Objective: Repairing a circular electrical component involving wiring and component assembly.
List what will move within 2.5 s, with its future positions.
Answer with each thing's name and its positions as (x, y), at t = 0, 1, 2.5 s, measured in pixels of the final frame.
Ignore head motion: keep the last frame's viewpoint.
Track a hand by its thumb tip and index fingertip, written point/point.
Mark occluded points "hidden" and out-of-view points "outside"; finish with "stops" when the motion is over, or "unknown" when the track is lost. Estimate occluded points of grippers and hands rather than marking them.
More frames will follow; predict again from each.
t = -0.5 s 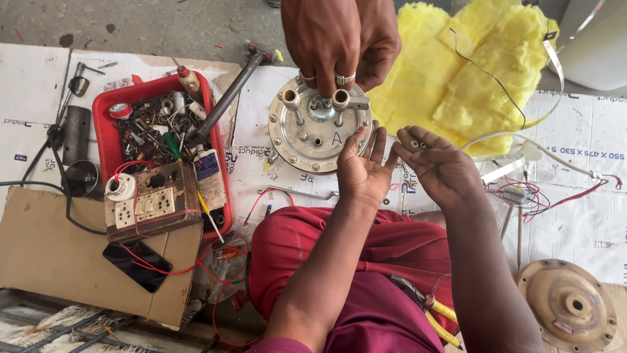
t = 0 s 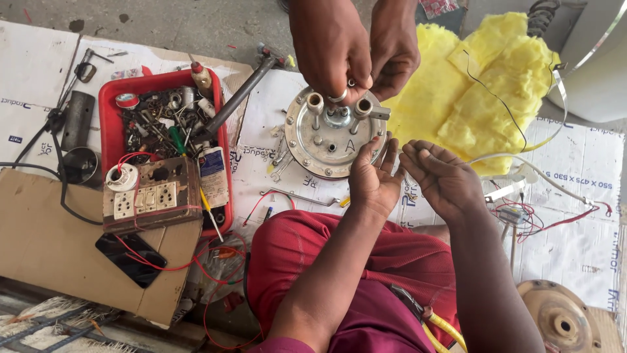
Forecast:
right hand: (427, 152)/(416, 145) (389, 134)/(390, 129) (423, 125)/(416, 126)

